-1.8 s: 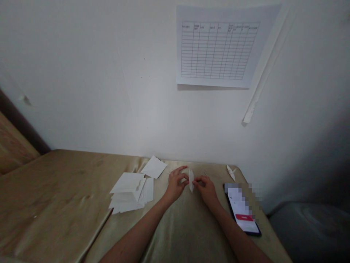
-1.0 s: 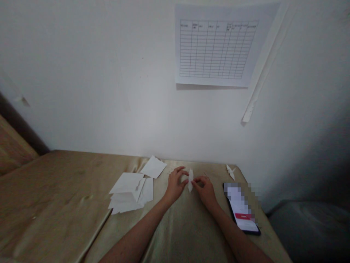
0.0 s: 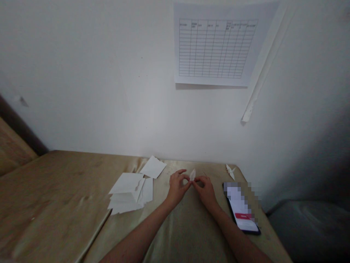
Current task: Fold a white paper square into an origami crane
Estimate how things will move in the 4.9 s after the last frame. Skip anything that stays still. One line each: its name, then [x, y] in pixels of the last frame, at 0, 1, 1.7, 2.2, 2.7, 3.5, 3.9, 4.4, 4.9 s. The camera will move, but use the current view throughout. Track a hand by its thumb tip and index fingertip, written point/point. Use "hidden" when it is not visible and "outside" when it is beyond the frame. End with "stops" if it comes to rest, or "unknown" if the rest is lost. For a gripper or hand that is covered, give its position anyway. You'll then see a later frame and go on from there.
partly folded white origami paper: [192, 178] [193, 177] [193, 178] [193, 178] [192, 182] [193, 185] [192, 184] [193, 185] [190, 181]
right hand: [193, 181]/[194, 182] [193, 182]/[195, 184] [193, 180]/[194, 184] [194, 179]/[194, 181] [193, 183]/[192, 182] [196, 183]/[196, 185] [195, 182]/[195, 184] [197, 182]/[196, 184] [203, 178]/[203, 181]

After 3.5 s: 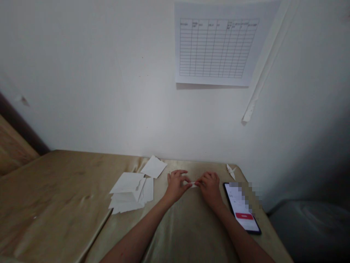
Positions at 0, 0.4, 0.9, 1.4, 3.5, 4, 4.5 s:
right hand: [196, 182]/[196, 184] [195, 182]/[195, 183] [197, 182]/[196, 184] [203, 177]/[203, 181] [197, 182]/[195, 186] stops

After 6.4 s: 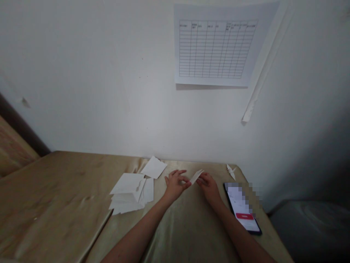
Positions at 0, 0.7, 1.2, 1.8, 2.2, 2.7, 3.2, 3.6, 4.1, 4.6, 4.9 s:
partly folded white origami paper: [195, 177] [193, 180] [194, 179] [194, 179] [194, 179] [192, 183] [192, 185] [193, 185] [193, 183] [191, 186] [190, 187]
right hand: [198, 179]/[196, 177] [196, 181]/[195, 182] [195, 182]/[196, 185] [195, 181]/[196, 186] [195, 181]/[198, 180] [197, 183]/[195, 184] [197, 183]/[196, 183] [197, 182]/[198, 183] [200, 180]/[198, 180] [197, 186]/[197, 188] [196, 187]/[194, 188]

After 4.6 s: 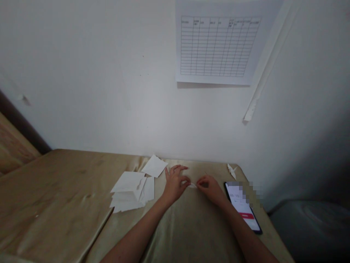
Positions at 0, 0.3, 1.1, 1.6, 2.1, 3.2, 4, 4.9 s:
partly folded white origami paper: [192, 185] [191, 185] [190, 185] [191, 185] [192, 185] [193, 185] [192, 185] [194, 177]
left hand: [189, 184]/[190, 184] [188, 183]/[190, 182] [187, 182]/[189, 182] [189, 183]/[191, 183] [190, 184]/[190, 184] [190, 183]/[189, 183] [190, 185]/[190, 185] [186, 177]/[188, 178]
right hand: [197, 185]/[197, 187] [196, 186]/[195, 187] [195, 184]/[193, 183] [195, 185]/[194, 187] [196, 183]/[196, 186] [199, 183]/[196, 186] [195, 184]/[195, 187] [199, 181]/[200, 171]

